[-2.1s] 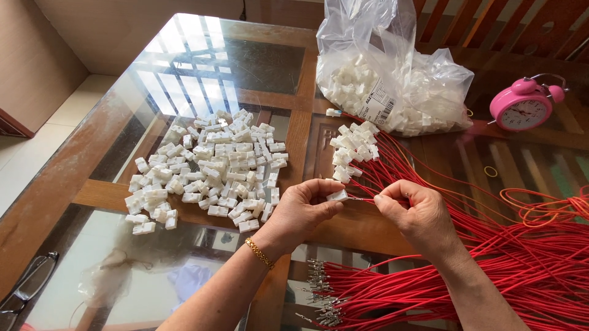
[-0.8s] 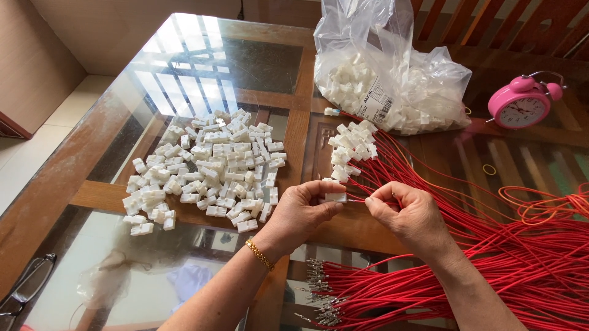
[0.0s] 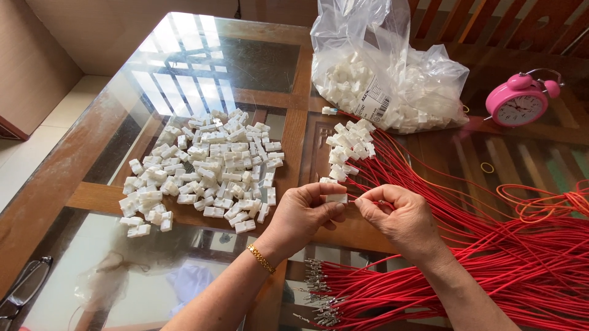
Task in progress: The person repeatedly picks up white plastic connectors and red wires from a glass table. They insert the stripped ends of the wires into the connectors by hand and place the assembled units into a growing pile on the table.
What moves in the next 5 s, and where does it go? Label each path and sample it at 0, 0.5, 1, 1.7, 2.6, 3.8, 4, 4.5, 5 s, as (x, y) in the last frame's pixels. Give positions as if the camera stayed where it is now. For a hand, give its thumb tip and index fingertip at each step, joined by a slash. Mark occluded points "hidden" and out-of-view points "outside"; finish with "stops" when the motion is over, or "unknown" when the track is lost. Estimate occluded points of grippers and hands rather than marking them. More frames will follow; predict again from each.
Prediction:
white plastic connector: hidden hidden hidden (330, 191) (331, 193) (332, 197) (336, 199) (342, 202) (345, 205)
red wire with metal tip: hidden hidden (410, 166) (358, 191) (363, 189) (365, 200) (363, 202) (360, 204) (359, 207)
left hand: (345, 208)/(347, 189) (348, 209)/(350, 191) (283, 190)/(268, 177) (327, 185)/(332, 174) (333, 195)/(336, 182) (335, 203)/(344, 188) (338, 205)/(343, 190) (338, 204)/(346, 192) (341, 205)/(348, 193)
right hand: (358, 205)/(359, 202) (355, 204)/(355, 201) (396, 173)/(387, 169) (360, 197)/(360, 198) (370, 190)/(368, 196) (373, 201)/(373, 207) (370, 205)/(371, 210) (368, 208)/(367, 210) (365, 211)/(365, 214)

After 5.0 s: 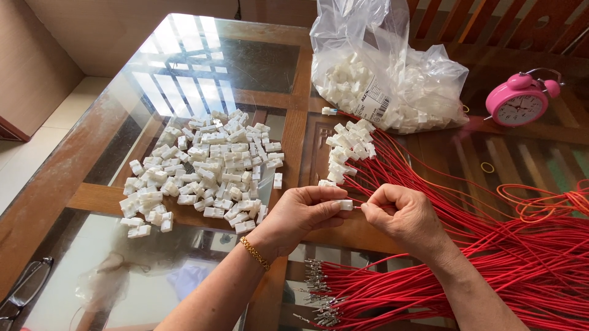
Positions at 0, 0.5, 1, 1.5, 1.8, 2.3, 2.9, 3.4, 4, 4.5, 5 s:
white plastic connector: (344, 205) (344, 204) (343, 201) (345, 203) (351, 164) stops
red wire with metal tip: (359, 207) (358, 205) (357, 203) (355, 205) (385, 171) hidden hidden hidden hidden hidden hidden
white plastic connector: (278, 180) (278, 180) (278, 180) (278, 180) (288, 182) (306, 185) (330, 189) (328, 194) (327, 191) (330, 195) (330, 196)
red wire with metal tip: hidden hidden hidden hidden hidden (372, 259) (361, 205) (356, 195) (363, 187) (361, 195) (362, 195)
left hand: (341, 205)/(347, 193) (340, 204)/(346, 193) (339, 201)/(345, 190) (342, 203)/(347, 192) (295, 184)/(295, 169) (280, 183)/(286, 186) (331, 195)/(334, 182) (336, 202)/(335, 188) (320, 185)/(337, 178) (322, 184)/(338, 188) (323, 183)/(337, 188)
right hand: (365, 211)/(365, 214) (365, 210)/(365, 213) (365, 208)/(364, 212) (357, 208)/(356, 209) (393, 177)/(385, 167) (372, 271)/(370, 267) (362, 214)/(356, 217) (363, 200)/(357, 192) (369, 191)/(370, 186) (364, 199)/(367, 192) (364, 200)/(367, 192)

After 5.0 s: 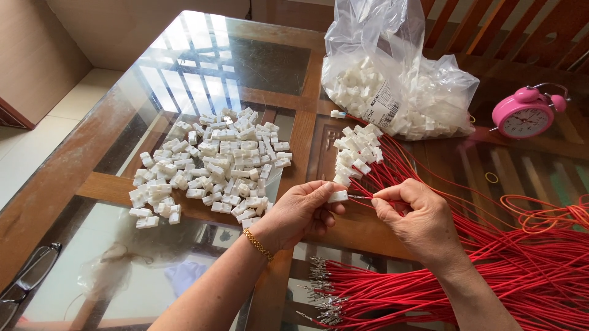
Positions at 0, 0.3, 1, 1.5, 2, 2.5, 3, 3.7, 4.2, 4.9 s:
white plastic connector: (338, 197) (338, 198) (339, 198) (342, 201) (344, 194) (347, 198) (351, 196) hidden hidden hidden
small bunch of red wires: hidden hidden hidden hidden hidden hidden hidden (364, 275) (363, 280) (365, 199)
left hand: (331, 183)/(344, 190) (332, 184)/(346, 190) (332, 184)/(345, 191) (337, 186)/(350, 195) (337, 185)/(350, 187) (339, 193)/(351, 190) (343, 195)/(350, 186) (283, 181)/(289, 163) (287, 180)/(287, 176) (342, 197)/(350, 189)
right hand: (372, 203)/(374, 195) (372, 203)/(373, 196) (370, 205)/(370, 199) (366, 207)/(367, 200) (369, 203)/(368, 197) (364, 206)/(364, 201) (365, 201)/(365, 194) (369, 282)/(368, 280) (369, 285)/(375, 281) (369, 205)/(367, 209)

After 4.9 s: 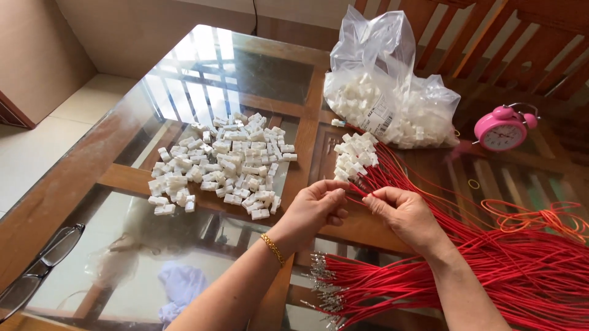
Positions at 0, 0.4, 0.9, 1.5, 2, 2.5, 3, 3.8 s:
small bunch of red wires: (363, 195) (359, 198) (358, 202) (365, 199) (372, 197) (365, 197) (376, 193) (376, 195)
left hand: (342, 192)/(349, 186) (338, 190)/(343, 187) (343, 195)/(345, 198) (350, 201)/(349, 199) (325, 181)/(337, 184) (338, 192)/(343, 199) (334, 194)/(339, 181) (333, 185)/(346, 188)
right hand: (366, 200)/(364, 204) (360, 203)/(360, 204) (356, 208)/(357, 201) (358, 204)/(360, 213) (369, 200)/(368, 207) (357, 203)/(359, 202) (372, 195)/(365, 201) (372, 199)/(376, 213)

